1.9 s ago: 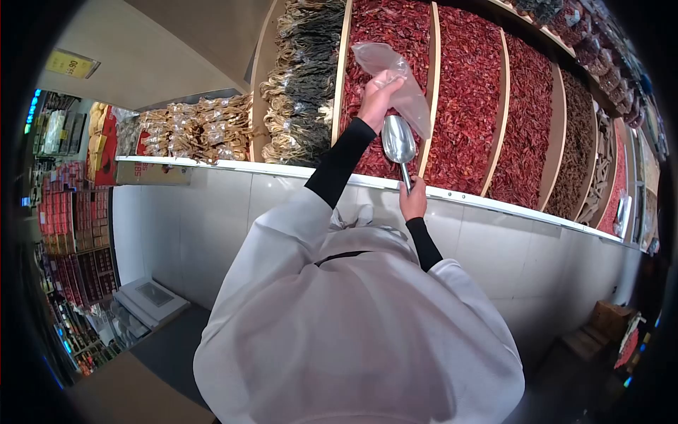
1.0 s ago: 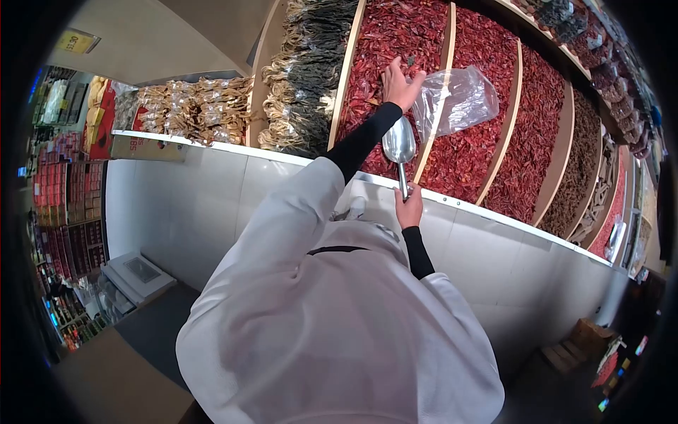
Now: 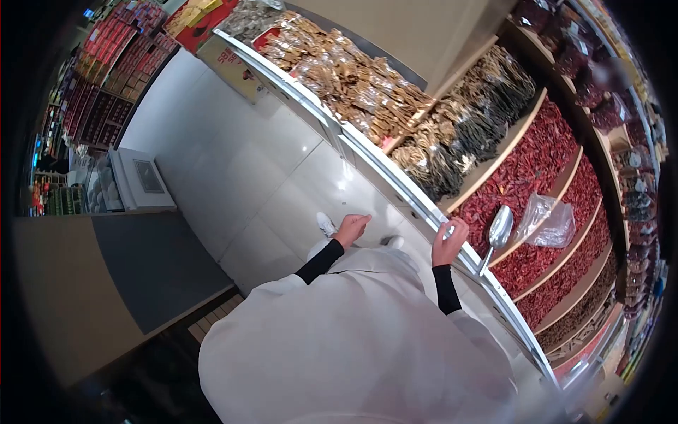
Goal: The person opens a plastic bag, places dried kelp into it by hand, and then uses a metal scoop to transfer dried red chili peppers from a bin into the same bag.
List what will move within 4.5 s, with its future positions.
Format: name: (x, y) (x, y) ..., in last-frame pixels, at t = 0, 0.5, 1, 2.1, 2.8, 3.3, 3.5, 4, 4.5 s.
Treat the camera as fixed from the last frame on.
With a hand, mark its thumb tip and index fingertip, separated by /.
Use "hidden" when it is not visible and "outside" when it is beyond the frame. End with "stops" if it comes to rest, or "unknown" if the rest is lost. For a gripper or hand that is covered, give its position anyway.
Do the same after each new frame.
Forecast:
large clear plastic bag: hidden outside outside outside (280, 86) (348, 211) (360, 196) (363, 164) (382, 147)
left hand: (370, 216)/(359, 228) (267, 181)/(260, 188) (247, 91)/(246, 87) (216, 1)/outside (282, 101)/(294, 101) (332, 197)/(353, 178) (341, 171)/(357, 161) (326, 144)/(334, 144) (349, 122)/(339, 137)
right hand: (445, 225)/(450, 225) (375, 204)/(377, 205) (344, 180)/(347, 183) (293, 219)/(293, 221) (329, 193)/(339, 193) (371, 243)/(371, 241) (391, 233)/(380, 227) (394, 207)/(372, 208) (423, 181)/(416, 176)

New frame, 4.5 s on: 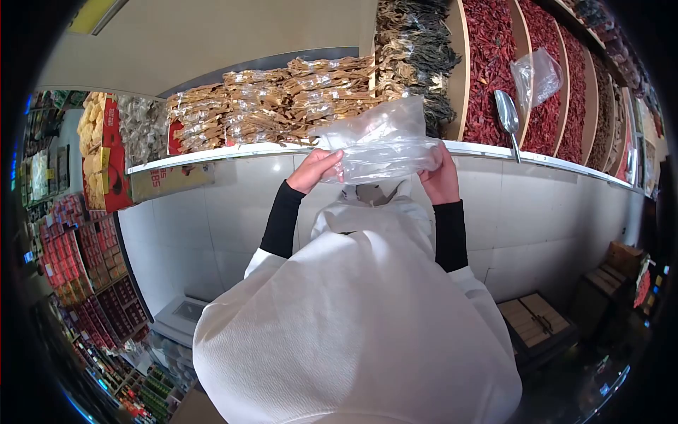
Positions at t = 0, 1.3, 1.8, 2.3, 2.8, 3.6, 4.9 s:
large clear plastic bag: (379, 144) (461, 111) (415, 97) (386, 112) (406, 97) (424, 80) (432, 96)
dried kelp bundle: hidden hidden (436, 49) (436, 49) (429, 40) (487, 120) (438, 119)
left hand: (338, 153)/(341, 173) (430, 113)/(429, 109) (374, 103)/(382, 114) (350, 119)/(357, 128) (389, 100)/(392, 104) (450, 76)/(451, 81) (452, 139)/(452, 130)
right hand: (441, 145)/(432, 146) (481, 133)/(485, 127) (432, 130)/(439, 104) (418, 48)/(419, 39) (415, 48)/(419, 31) (483, 127)/(478, 100) (436, 105)/(423, 106)

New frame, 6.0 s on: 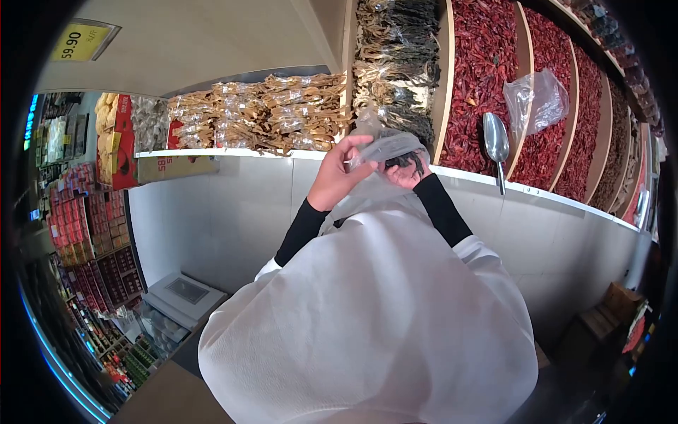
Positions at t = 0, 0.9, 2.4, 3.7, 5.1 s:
large clear plastic bag: (386, 161) (395, 158) (398, 149) (387, 156) (385, 155)
dried kelp bundle: (394, 98) (394, 98) (469, 81) (400, 149) (400, 157)
left hand: (373, 163)/(371, 146) (366, 143)/(376, 144) (361, 131)/(372, 126) (361, 138)/(377, 137) (385, 159)/(393, 149)
right hand: (406, 142)/(384, 142) (435, 160)/(431, 154) (468, 87)/(453, 69) (423, 145)/(422, 142) (409, 151)/(421, 139)

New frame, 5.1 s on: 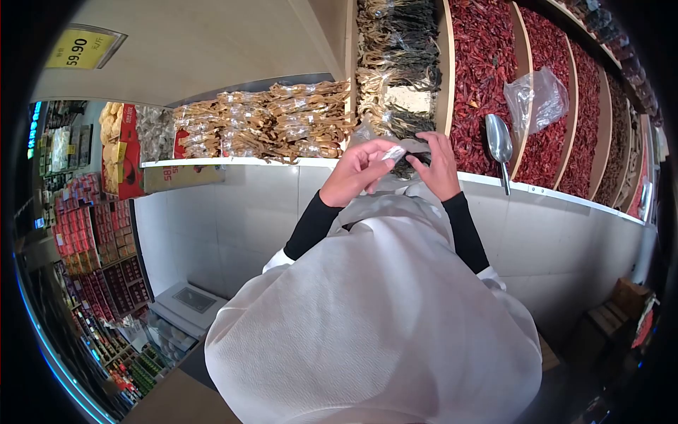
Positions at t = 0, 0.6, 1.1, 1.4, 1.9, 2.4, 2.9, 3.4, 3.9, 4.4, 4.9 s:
large clear plastic bag: (392, 159) (386, 147) (396, 144) (401, 161) (405, 164) (412, 164) (380, 139) (387, 127) (394, 130) stops
dried kelp bundle: (400, 170) (402, 161) (397, 151) hidden hidden hidden (368, 160) (377, 150) (379, 146) (384, 154) (388, 153)
dried kelp bundle: (407, 160) (413, 157) (410, 149) hidden hidden hidden (390, 148) (395, 145) (397, 138) stops
left hand: (393, 162)/(400, 153) (317, 143)/(323, 118) (325, 133)/(333, 123) (336, 159)/(349, 157) (352, 156)/(362, 165) (365, 147)/(373, 158) (318, 106)/(329, 108) (341, 148)/(336, 137) (362, 154)/(348, 143) (358, 144)/(354, 136) (357, 144)/(356, 136)
right hand: (415, 154)/(426, 142) (449, 141)/(445, 145) (470, 146)/(469, 136) (465, 160)/(459, 149) (471, 155)/(461, 144) (411, 191)/(414, 168) (407, 154)/(406, 151) (418, 145)/(412, 144) (424, 147)/(415, 148) (432, 148)/(417, 147) (424, 150)/(414, 156)

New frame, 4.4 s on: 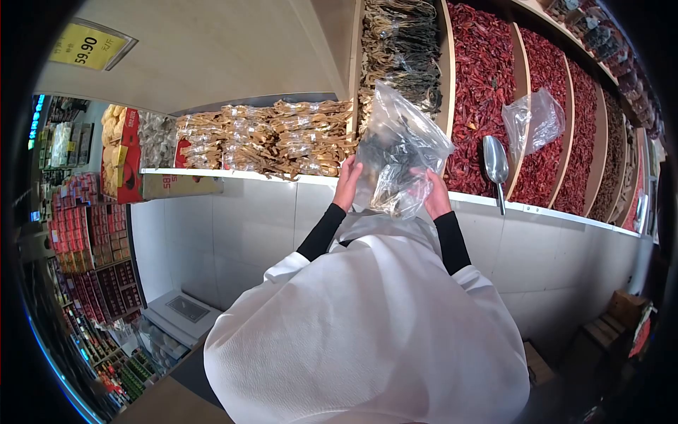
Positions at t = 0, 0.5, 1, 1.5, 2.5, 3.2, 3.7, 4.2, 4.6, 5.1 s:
large clear plastic bag: (397, 154) (399, 151) (366, 152) (343, 161) (389, 160) (403, 157) (409, 172) (407, 167) (411, 167) (401, 166)
dried kelp bundle: (383, 175) (388, 175) (378, 170) (352, 170) (387, 170) hidden hidden hidden (408, 151) (406, 164)
dried kelp bundle: (400, 162) (400, 161) (390, 166) (360, 159) (393, 165) (411, 152) (418, 167) (422, 164) (464, 159) (458, 101)
left hand: (359, 165)/(355, 156) (359, 165)/(357, 156) (349, 163)/(370, 161) (332, 159)/(351, 143) (374, 169)/(373, 154) (378, 161)/(386, 172) (387, 165)/(392, 179) (380, 163)/(387, 177) (378, 166)/(383, 181) (380, 175)/(388, 190)
right hand: (430, 170)/(416, 169) (423, 172)/(413, 178) (358, 208)/(360, 198) (376, 195)/(381, 174) (392, 178)/(395, 159) (421, 164)/(411, 154) (425, 179)/(418, 153) (438, 180)/(431, 159) (495, 176)/(498, 150) (499, 122)/(493, 106)

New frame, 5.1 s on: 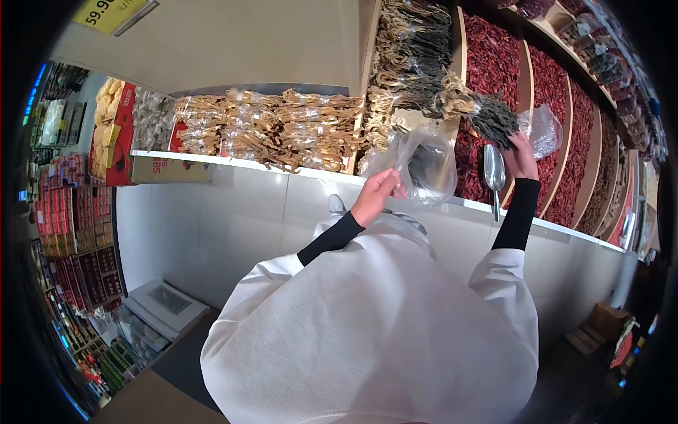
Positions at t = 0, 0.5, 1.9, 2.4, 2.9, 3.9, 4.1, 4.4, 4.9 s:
large clear plastic bag: (416, 166) (410, 168) (409, 177) (416, 173) (411, 168) (393, 203) (386, 202) (389, 200) (334, 207)
dried kelp bundle: (420, 164) (415, 165) (404, 174) (412, 174) (489, 130) (409, 125) stops
dried kelp bundle: (479, 110) (408, 103) (406, 114) stops
left hand: (395, 173)/(401, 188) (391, 177)/(394, 194) (411, 194)/(411, 209) (391, 168)/(390, 187) (372, 164)/(371, 184) (322, 189)/(346, 206) (312, 185)/(337, 205) (320, 187)/(339, 214) (267, 199)/(270, 201)
right hand: (507, 133)/(502, 118) (431, 110)/(427, 104) (396, 164)/(406, 152) (416, 186)/(422, 162) (503, 145)/(498, 141) (435, 118)/(438, 120) (424, 148)/(424, 139) (401, 169)/(388, 164) (379, 169)/(369, 162)

